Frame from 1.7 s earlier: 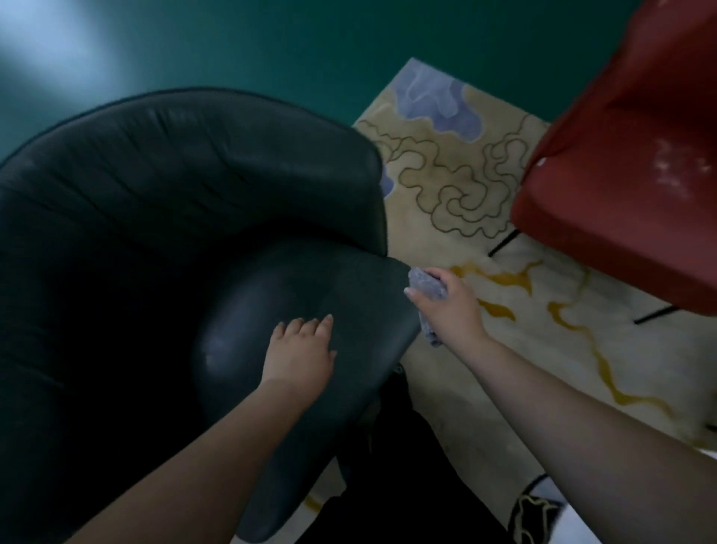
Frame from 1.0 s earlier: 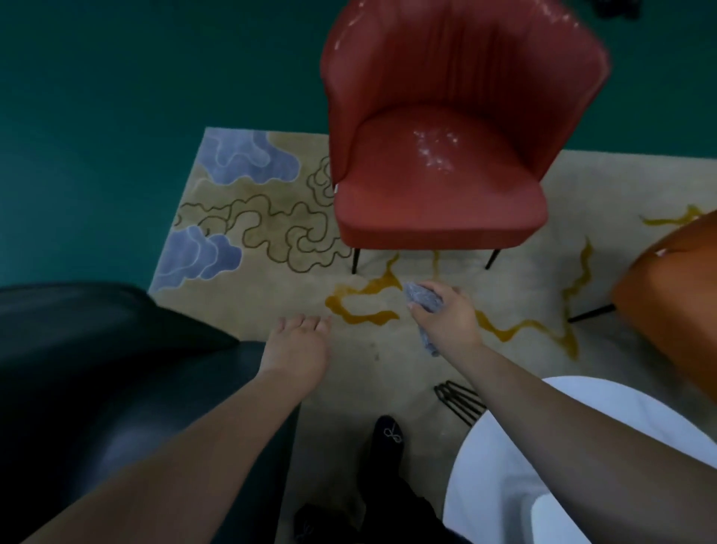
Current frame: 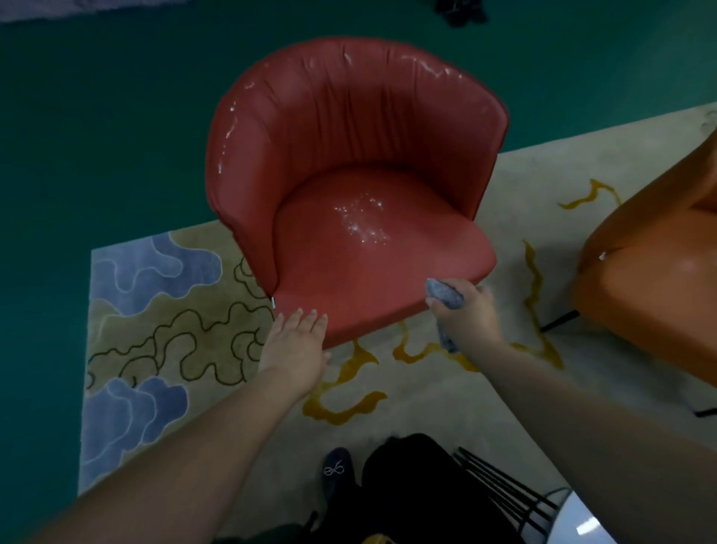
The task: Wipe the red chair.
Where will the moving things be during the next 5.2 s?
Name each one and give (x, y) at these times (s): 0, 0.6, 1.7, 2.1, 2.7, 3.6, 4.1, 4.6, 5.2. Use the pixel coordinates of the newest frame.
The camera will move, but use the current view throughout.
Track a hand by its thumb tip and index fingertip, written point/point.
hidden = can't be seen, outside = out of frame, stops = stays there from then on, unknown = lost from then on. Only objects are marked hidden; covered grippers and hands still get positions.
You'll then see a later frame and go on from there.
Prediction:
gray-blue rag: (445, 301) (441, 201) (376, 196) (356, 202) (332, 207) (347, 208) (346, 221) (347, 237) (377, 235)
left hand: (330, 342)/(324, 304) (357, 236)/(347, 211) (336, 219)/(327, 202) (334, 218)/(323, 205) (332, 223)/(319, 208) (333, 235)/(315, 219) (332, 242)/(318, 225) (336, 249)/(322, 233) (337, 255)/(329, 238)
right hand: (432, 293)/(443, 281) (429, 192)/(434, 188) (377, 196)/(376, 186) (363, 206)/(358, 194) (338, 212)/(331, 200) (352, 207)/(346, 204) (348, 221)/(343, 219) (346, 239)/(346, 238) (376, 237)/(376, 236)

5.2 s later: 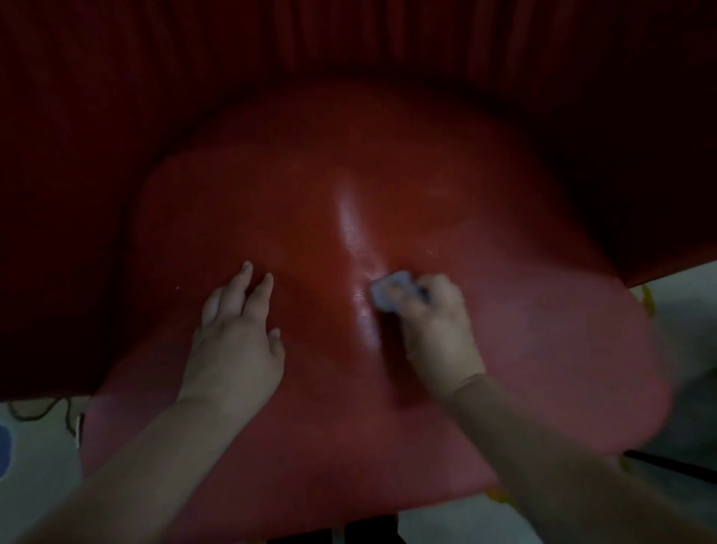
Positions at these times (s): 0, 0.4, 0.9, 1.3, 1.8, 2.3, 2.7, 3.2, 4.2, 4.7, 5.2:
gray-blue rag: (393, 290) (382, 290) (381, 236) (479, 168) (495, 205) (596, 259) (552, 203) (541, 298) (372, 268) (188, 218) (200, 266)
left hand: (275, 330)/(264, 273) (303, 329)/(291, 271) (340, 312)/(332, 252) (362, 279)/(357, 222) (396, 278)/(399, 221) (458, 291)/(463, 231) (450, 295)/(461, 233) (433, 301)/(442, 243) (297, 330)/(297, 273) (171, 355)/(156, 302) (149, 359)/(127, 307)
right hand: (390, 301)/(390, 289) (361, 307)/(382, 299) (365, 253)/(364, 250) (451, 172)/(454, 172) (492, 224)/(488, 194) (596, 264)/(614, 248) (551, 208)/(552, 200) (546, 316)/(550, 284) (376, 283)/(368, 251) (206, 230)/(186, 185) (214, 269)/(199, 246)

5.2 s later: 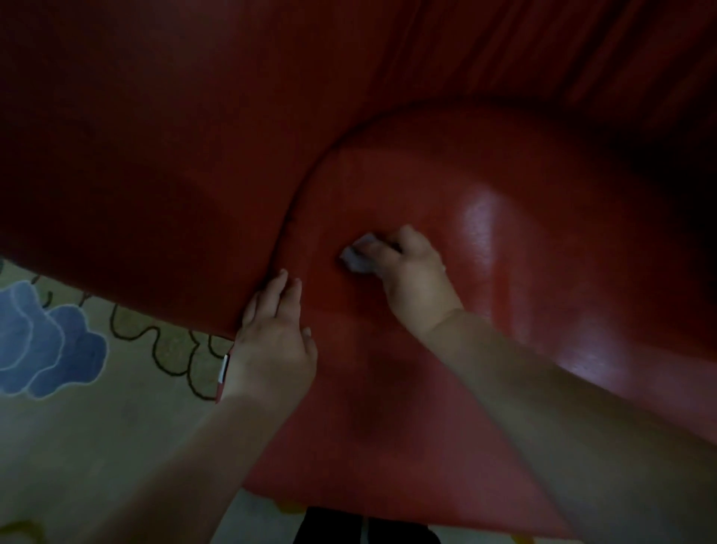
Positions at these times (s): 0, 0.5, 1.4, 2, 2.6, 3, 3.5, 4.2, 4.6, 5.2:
gray-blue rag: (360, 256) (410, 269) outside outside outside outside outside outside outside outside
left hand: (306, 327)/(294, 276) (321, 324)/(309, 258) outside outside outside outside outside outside outside outside
right hand: (371, 262)/(364, 238) (413, 272)/(407, 235) outside outside outside outside outside outside outside outside

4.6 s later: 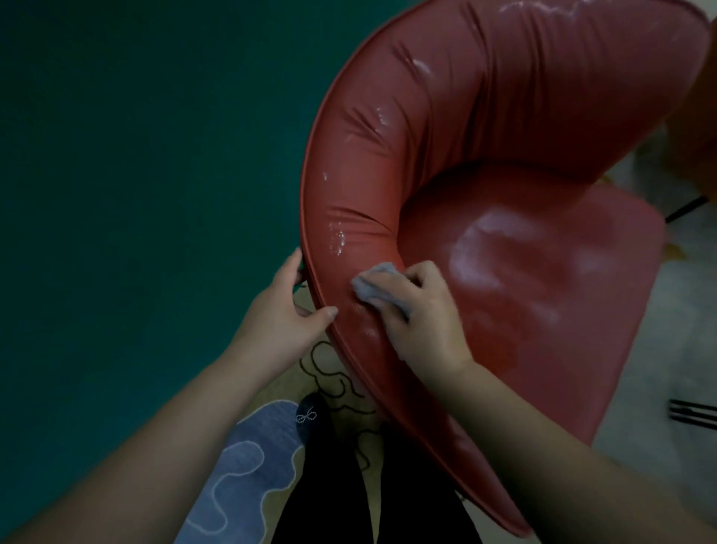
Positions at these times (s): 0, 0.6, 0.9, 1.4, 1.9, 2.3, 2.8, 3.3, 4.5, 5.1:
gray-blue rag: (379, 288) (390, 274) (385, 256) (402, 246) (418, 245) (335, 169) (349, 160) (380, 151) (426, 141) (376, 41)
left hand: (336, 308)/(300, 239) (331, 291)/(295, 205) (331, 292)/(296, 203) (325, 263)/(296, 172) (324, 262)/(299, 166) (326, 250)/(302, 164) (328, 205)/(306, 101) (333, 170)/(337, 87) (362, 112)/(376, 34) (354, 91)/(378, 5)
right hand: (379, 295)/(368, 268) (391, 262)/(398, 233) (386, 246)/(393, 222) (405, 227)/(412, 208) (423, 228)/(429, 210) (329, 180)/(331, 151) (348, 163)/(355, 136) (381, 144)/(393, 124) (436, 129)/(450, 118) (367, 44)/(382, 26)

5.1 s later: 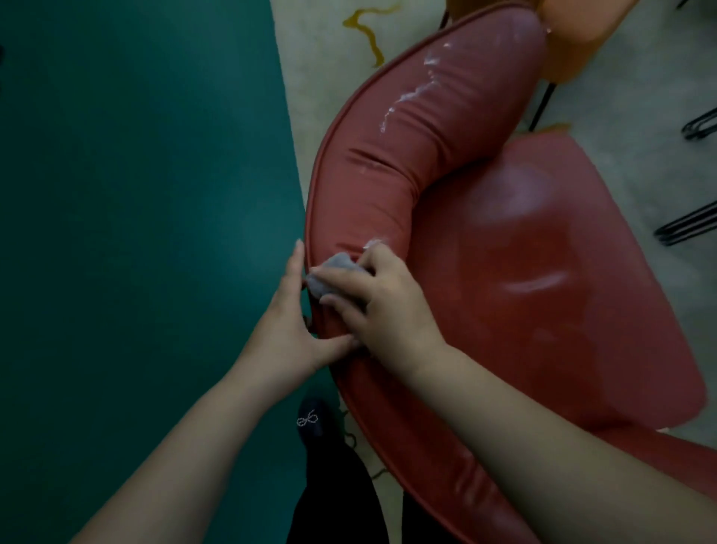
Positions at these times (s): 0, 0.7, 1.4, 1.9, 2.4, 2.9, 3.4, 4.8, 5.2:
gray-blue rag: (334, 276) (405, 245) (430, 229) (393, 169) (406, 149) (379, 108) (399, 83) (489, 86) (505, 74)
left hand: (367, 347)/(299, 238) (352, 291)/(328, 184) (350, 224)/(333, 132) (356, 213)/(341, 123) (354, 182)/(355, 99) (354, 162)/(370, 84) (378, 122)/(392, 53) (416, 77)/(446, 12) (432, 61)/outside
right hand: (330, 287)/(325, 256) (406, 238)/(413, 217) (439, 212)/(452, 196) (394, 157)/(401, 132) (408, 134)/(423, 113) (380, 99)/(398, 79) (395, 71)/(414, 53) (498, 66)/(515, 61) (518, 56)/(534, 54)

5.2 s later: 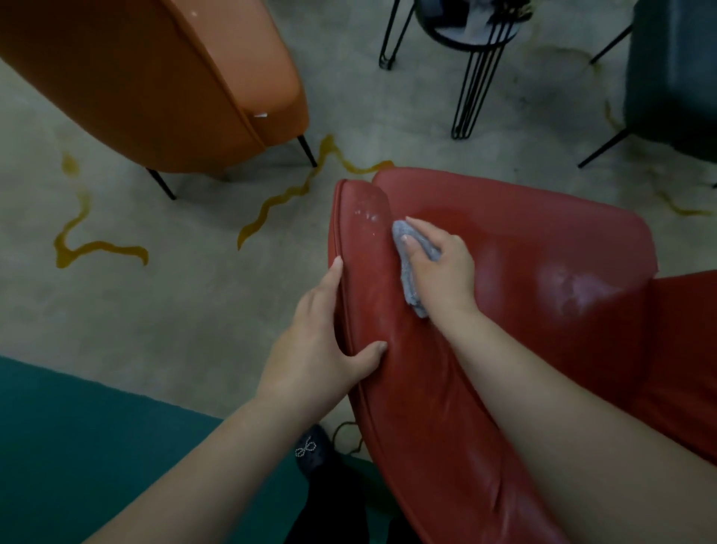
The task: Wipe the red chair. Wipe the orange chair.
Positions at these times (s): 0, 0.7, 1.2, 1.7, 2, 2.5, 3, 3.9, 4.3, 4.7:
gray-blue rag: (409, 254) (397, 213) (379, 195) (385, 219) (411, 259) (425, 247) (331, 155) outside outside outside
left hand: (389, 349)/(340, 253) (383, 264)/(342, 188) (389, 250)/(344, 189) (387, 247)/(344, 188) (388, 246)/(342, 188) (364, 236)/(333, 190) (237, 153)/(233, 109) outside outside outside
right hand: (404, 235)/(406, 215) (391, 197)/(388, 187) (374, 171)/(368, 166) (387, 196)/(380, 185) (405, 242)/(400, 229) (419, 219)/(414, 207) (326, 125)/(329, 113) outside outside outside

